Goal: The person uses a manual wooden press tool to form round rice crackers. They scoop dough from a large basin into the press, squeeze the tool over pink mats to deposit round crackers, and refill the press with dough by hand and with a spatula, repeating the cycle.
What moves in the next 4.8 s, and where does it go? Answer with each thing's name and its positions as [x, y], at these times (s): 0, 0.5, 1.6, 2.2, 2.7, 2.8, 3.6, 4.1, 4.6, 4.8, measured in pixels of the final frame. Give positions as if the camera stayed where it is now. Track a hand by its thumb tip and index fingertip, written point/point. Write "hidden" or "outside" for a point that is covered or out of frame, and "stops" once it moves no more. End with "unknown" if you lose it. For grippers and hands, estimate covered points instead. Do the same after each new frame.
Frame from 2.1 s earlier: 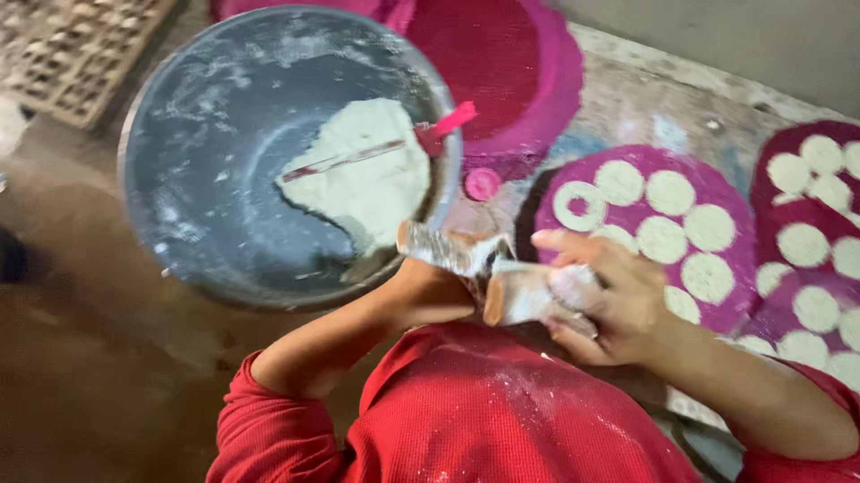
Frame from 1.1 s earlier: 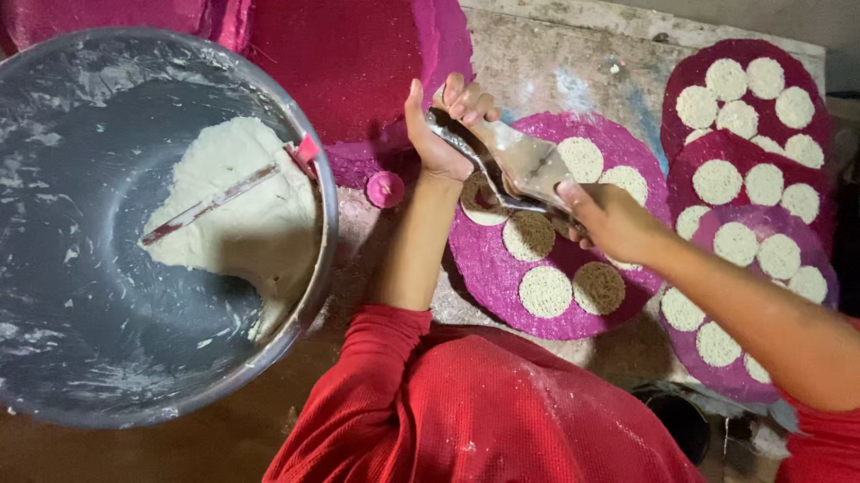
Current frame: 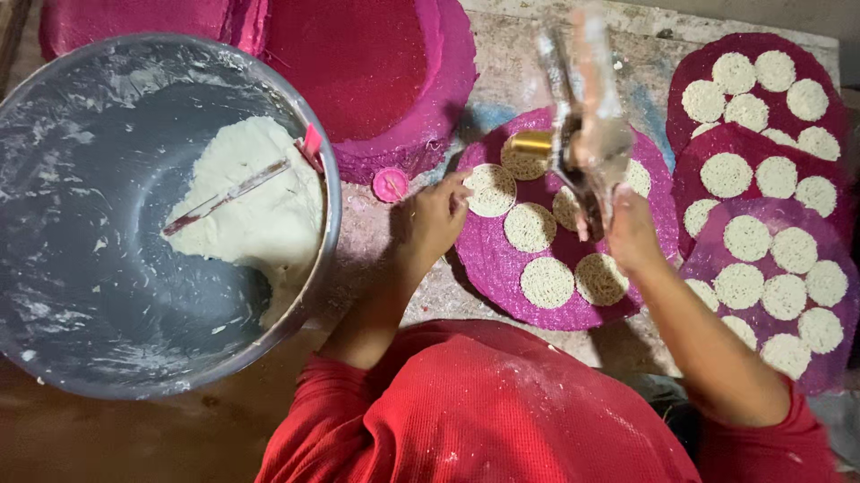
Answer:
wooden dough press with brass cylinder: [586, 145] [693, 214] [640, 222] [510, 208] [516, 208] [509, 203] [465, 232] outside [104, 339] [80, 288]
plastic ring mold: [489, 190] [487, 204] [483, 225] stops
left hand: [466, 201]/[467, 157] [490, 243]/[467, 161] [454, 209]/[452, 197] [375, 138]/[411, 162] [394, 143]/[425, 167] [385, 136]/[418, 160] [483, 270]/[488, 230] [279, 440]/[290, 426] [61, 404]/[127, 352] [142, 317]/[181, 285]
right hand: [621, 181]/[586, 205] [716, 281]/[662, 246] [691, 272]/[627, 255] [559, 216]/[570, 253] [564, 216]/[584, 242] [548, 210]/[566, 227] [568, 289]/[582, 250] [335, 470]/[366, 423] [231, 218]/[197, 216] [76, 170]/outside

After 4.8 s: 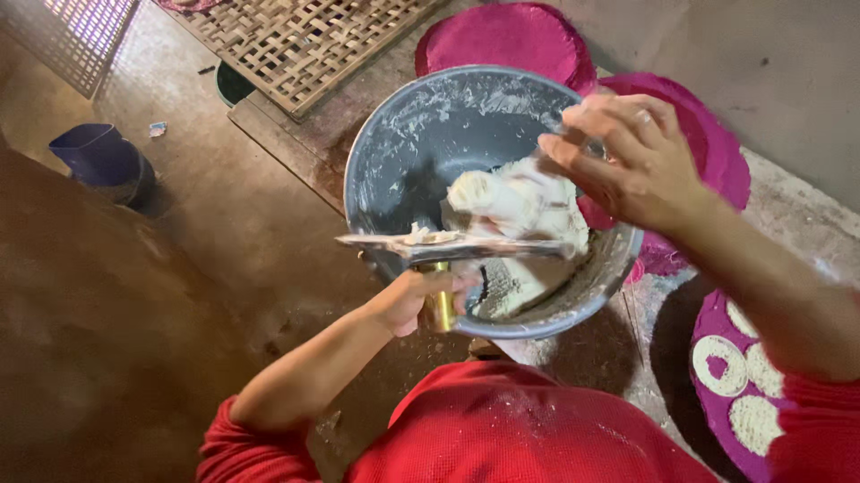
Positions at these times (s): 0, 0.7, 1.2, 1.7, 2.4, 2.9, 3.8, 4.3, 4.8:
wooden dough press with brass cylinder: [464, 235] [435, 199] [401, 202] [396, 222] [417, 204] [485, 243] [473, 207] [429, 184] [426, 168]
flat wooden spatula stick: [523, 219] [523, 219] [496, 196] [499, 264] [550, 264] [537, 246] [510, 211] [469, 179] [481, 201]
left hand: [462, 278]/[480, 269] [450, 209]/[422, 161] [434, 211]/[397, 170] [421, 235]/[415, 224] [448, 216]/[417, 177] [509, 258]/[509, 230] [486, 221]/[459, 160] [451, 200]/[420, 158] [438, 190]/[411, 146]
right hand: [571, 167]/[558, 145] [503, 237]/[462, 219] [518, 196]/[522, 187] [527, 261]/[532, 265] [576, 259]/[555, 258] [530, 263]/[525, 254] [594, 217]/[580, 207] [538, 210]/[522, 184] [515, 221]/[501, 195]

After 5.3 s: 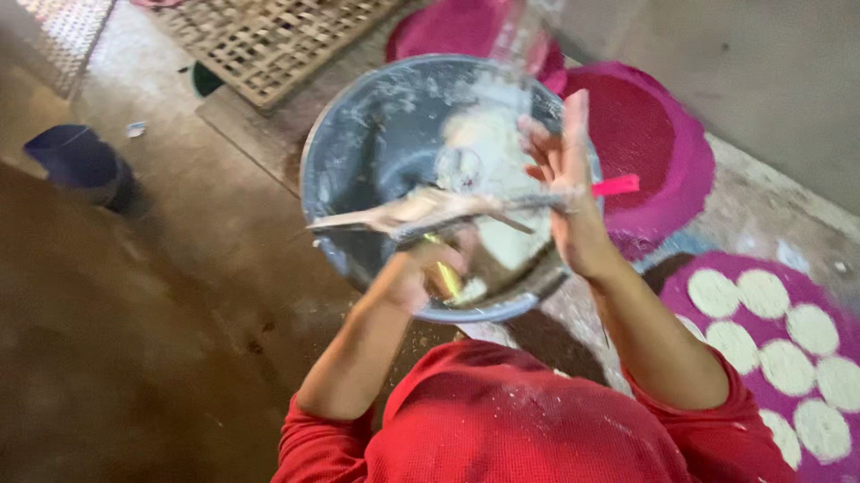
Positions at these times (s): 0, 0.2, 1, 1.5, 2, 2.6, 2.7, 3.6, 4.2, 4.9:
wooden dough press with brass cylinder: [454, 201] [583, 278] [817, 389] [744, 359] [742, 345] [766, 348] [791, 356] outside outside outside
plastic ring mold: [689, 355] [689, 355] [689, 355] [689, 355] [689, 355] [689, 355] [689, 355] [691, 364] [691, 363] [676, 327]
left hand: [457, 264]/[472, 230] [541, 328]/[561, 277] [834, 449]/outside [693, 229]/[721, 263] [699, 215]/[727, 253] [656, 327]/[671, 309] [649, 327]/[685, 320] [648, 355]/[679, 340] [667, 397]/[691, 324] [646, 365]/[656, 288]
right hand: [556, 180]/[583, 98] [728, 255]/[646, 178] outside/[846, 462] [828, 416]/[801, 454] [814, 397]/[792, 435] [828, 421]/[771, 411] outside/[780, 410] outside outside outside/[823, 440]

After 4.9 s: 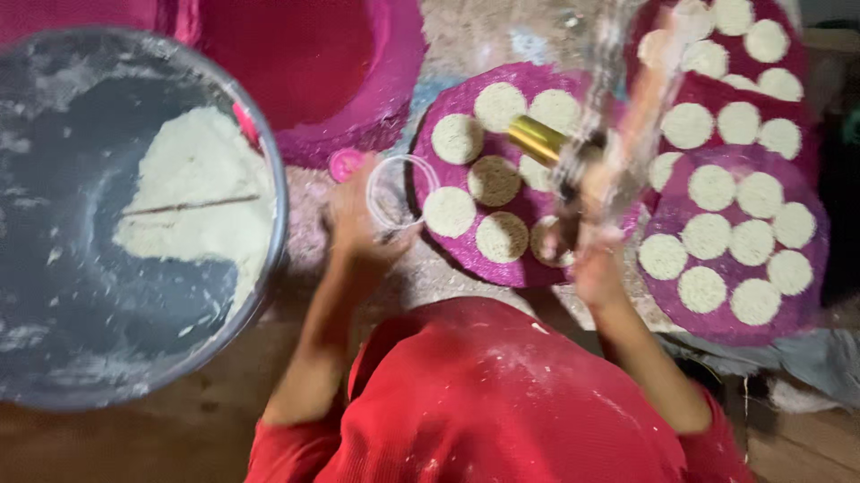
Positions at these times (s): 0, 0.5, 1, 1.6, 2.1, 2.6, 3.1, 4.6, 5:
wooden dough press with brass cylinder: [598, 168] [278, 81] [281, 97] [281, 97] [281, 97] [281, 97] [281, 97] [281, 97] [288, 83]
plastic ring mold: [402, 192] [343, 285] [346, 266] stops
round pink mat with crackers: [524, 174] [524, 174] [524, 174] [537, 180] [549, 169] [653, 113] [768, 28] [629, 53] [629, 53]
left hand: [414, 235]/[368, 166] [361, 306]/[327, 260] [367, 250]/[363, 224] [428, 169]/[416, 152] [436, 146]/[427, 142] [508, 88]/[504, 84] outside [321, 261]/[301, 250] [336, 277]/[328, 266]
right hand: [603, 227]/[556, 205] [287, 135]/[312, 100] [529, 124]/[551, 97] [631, 154]/[645, 142] [641, 136]/[649, 133] [755, 76]/[749, 83] outside [359, 158]/[353, 101] [261, 125]/[283, 56]

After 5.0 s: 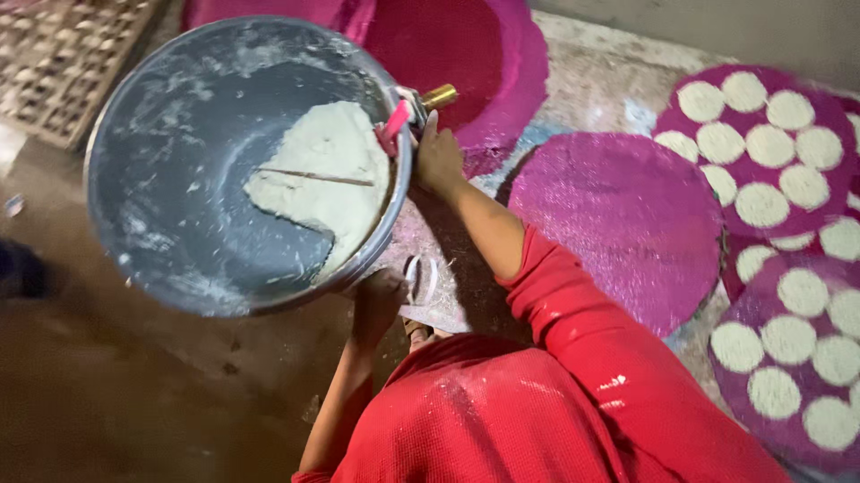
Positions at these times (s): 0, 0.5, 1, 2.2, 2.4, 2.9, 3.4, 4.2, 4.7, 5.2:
wooden dough press with brass cylinder: [419, 110] [656, 130] [601, 252] [562, 216] [586, 220] [592, 197] [632, 196] [746, 257] [752, 259] [523, 388]
plastic ring mold: [418, 279] [550, 239] [555, 244] [555, 244] [555, 244] [555, 244] [555, 244] [552, 244] [586, 187] [577, 175]
left hand: [407, 287]/[403, 275] [529, 223]/[520, 220] [493, 135]/[544, 150] [480, 135]/[500, 156] [499, 146]/[520, 163] [501, 118]/[529, 133] [526, 232]/[529, 205] [549, 277]/[548, 208] [594, 229]/[594, 139] [510, 373]/[530, 346]
right hand: [392, 139]/[429, 88] [668, 164]/[632, 165] [656, 265]/[633, 313] [609, 232]/[619, 269] [631, 229]/[648, 273] [640, 211]/[651, 251] [676, 230]/[652, 254] [759, 325]/[697, 318] [745, 321]/[700, 332] [623, 411]/[626, 331]

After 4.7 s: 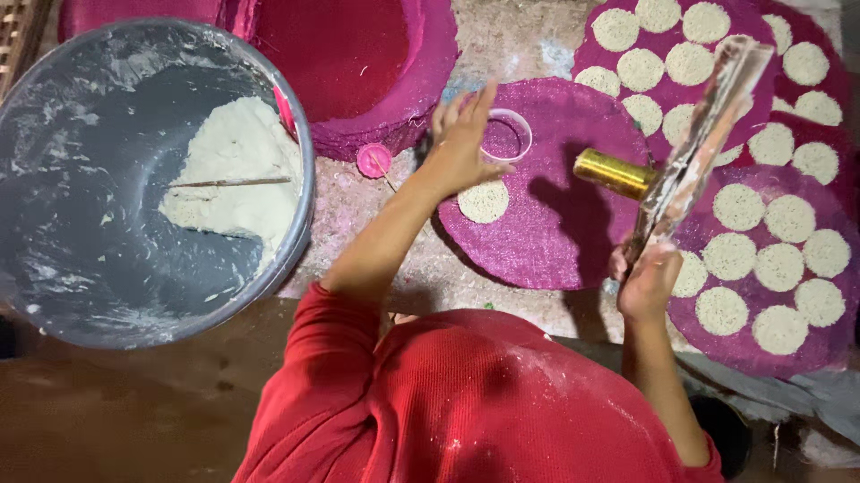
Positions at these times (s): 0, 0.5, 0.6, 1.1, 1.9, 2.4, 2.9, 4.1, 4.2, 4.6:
wooden dough press with brass cylinder: [675, 177] [452, 346] [424, 355] [177, 245] [67, 259] [60, 262] [88, 227] [16, 181] [39, 184] [103, 212]
flat wooden spatula stick: [230, 182] [230, 182] [230, 182] [230, 182] [229, 165] [261, 248] [175, 189] [106, 190] [129, 166] [58, 214]
left hand: [517, 176]/[497, 83] [434, 334]/[451, 304] [406, 322]/[414, 312] [118, 265]/[153, 250] [115, 255]/[71, 241] [117, 253]/[53, 230] [115, 238]/[36, 190] [50, 194]/outside [36, 184]/outside [136, 227]/[118, 198]
right hand: [668, 239]/[634, 259] [522, 349]/[521, 270] [493, 352]/[488, 278] [322, 187]/[307, 173] [262, 164]/[248, 154] [283, 241]/[284, 237] [184, 182]/[206, 179] [141, 196]/[124, 177] [166, 165]/[174, 162] [88, 216]/[77, 210]

